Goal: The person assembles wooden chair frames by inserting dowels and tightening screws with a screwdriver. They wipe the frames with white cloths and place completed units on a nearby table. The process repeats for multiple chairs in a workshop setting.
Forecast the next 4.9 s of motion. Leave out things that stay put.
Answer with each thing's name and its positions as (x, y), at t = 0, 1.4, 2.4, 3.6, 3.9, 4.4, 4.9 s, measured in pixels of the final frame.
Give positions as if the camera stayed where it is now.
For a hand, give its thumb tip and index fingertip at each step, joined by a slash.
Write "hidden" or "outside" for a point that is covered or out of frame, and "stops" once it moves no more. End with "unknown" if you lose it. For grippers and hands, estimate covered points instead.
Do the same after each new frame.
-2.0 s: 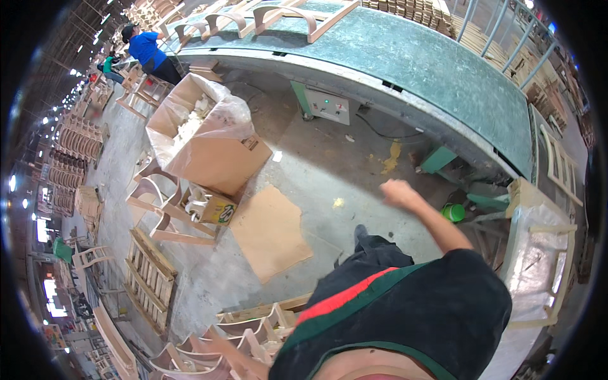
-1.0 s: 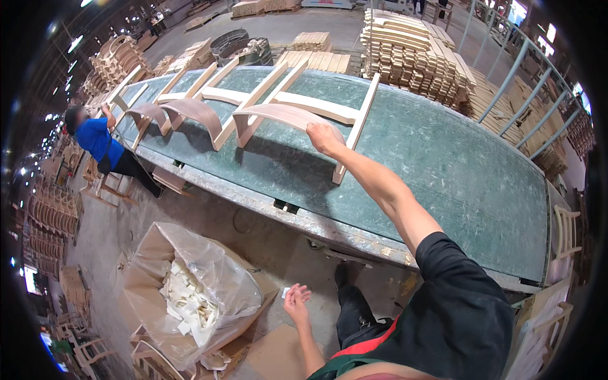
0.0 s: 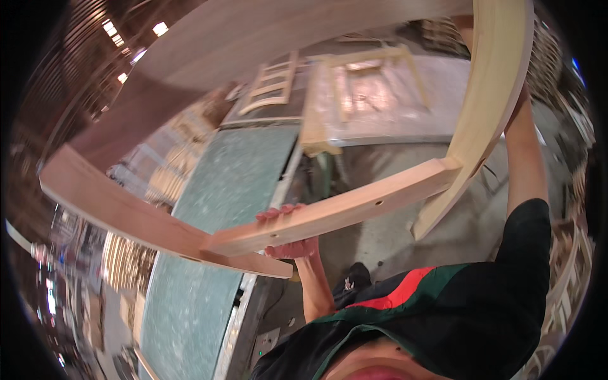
wooden chair back frame with curved backrest: (333, 213) (458, 90) (463, 75) stops
wooden chair front leg frame with handwriting: (369, 59) (381, 63) (444, 29) (412, 37) (408, 38) (411, 33) (429, 34)
long dark T-handle hex driver: hidden (393, 91) (393, 91) (393, 91) (393, 91) (360, 111) (427, 81)
left hand: (268, 248)/(263, 217) (410, 56)/(403, 62) (470, 15)/(467, 10) (425, 49)/(424, 50) (426, 52)/(424, 54) (356, 117)/(348, 115) (426, 89)/(424, 89)
right hand: (380, 19)/(380, 13) (503, 120)/(505, 120) (489, 74)/(494, 71) (489, 61)/(488, 62) (490, 66)/(489, 66) (497, 69)/(497, 69) (487, 61)/(494, 59)

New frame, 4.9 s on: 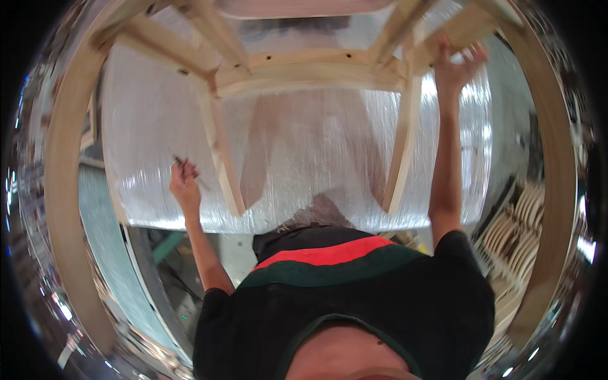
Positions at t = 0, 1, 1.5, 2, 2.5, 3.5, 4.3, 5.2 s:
wooden chair front leg frame with handwriting: (152, 19) outside stops
long dark T-handle hex driver: (181, 163) (418, 112) (476, 79) (451, 67) (458, 71) (457, 66) (460, 72) (452, 69)
small metal socket tool: hidden (342, 144) (332, 130) (349, 53) (362, 53) hidden hidden hidden
left hand: (188, 166)/(188, 160) (342, 156)/(340, 140) (329, 133)/(327, 129) (349, 48)/(347, 39) (365, 59)/(362, 53) (370, 52)/(363, 48) (384, 53)/(377, 47) (349, 56)/(354, 49)
right hand: (437, 39)/(469, 43) (450, 118)/(452, 112) (506, 88)/(508, 86) (457, 72)/(458, 63) (454, 68)/(455, 65) (450, 60)/(453, 65) (450, 68)/(452, 64) (434, 65)/(440, 66)

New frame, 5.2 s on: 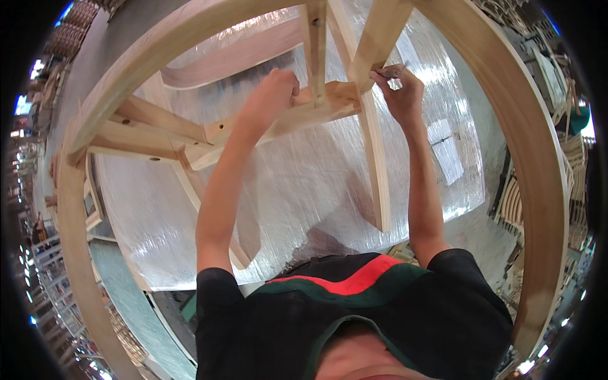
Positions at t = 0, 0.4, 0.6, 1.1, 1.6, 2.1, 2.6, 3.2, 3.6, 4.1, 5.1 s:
long dark T-handle hex driver: (389, 73) (385, 73) (386, 74) (385, 72) (392, 72) (392, 70) (392, 73) (389, 71) (394, 73) (373, 73) (135, 167)
small metal socket tool: hidden hidden hidden (289, 95) (283, 97) (283, 97) (285, 95) (287, 96) (286, 97) (310, 114) (216, 123)
left hand: (292, 98)/(295, 89) (298, 101)/(299, 87) (291, 99)/(293, 94) (288, 98)/(295, 90) (292, 101)/(290, 87) (299, 102)/(294, 87) (295, 99)/(294, 91) (297, 100)/(295, 88) (296, 99)/(292, 90) (309, 113)/(301, 107) (138, 166)/(137, 170)
right hand: (373, 76)/(380, 73) (370, 75)/(381, 75) (373, 74)/(384, 77) (373, 73)/(381, 76) (380, 72)/(386, 75) (380, 72)/(384, 76) (381, 71)/(386, 74) (379, 73)/(384, 70) (381, 72)/(384, 74) (367, 86)/(368, 79) (219, 124)/(222, 120)

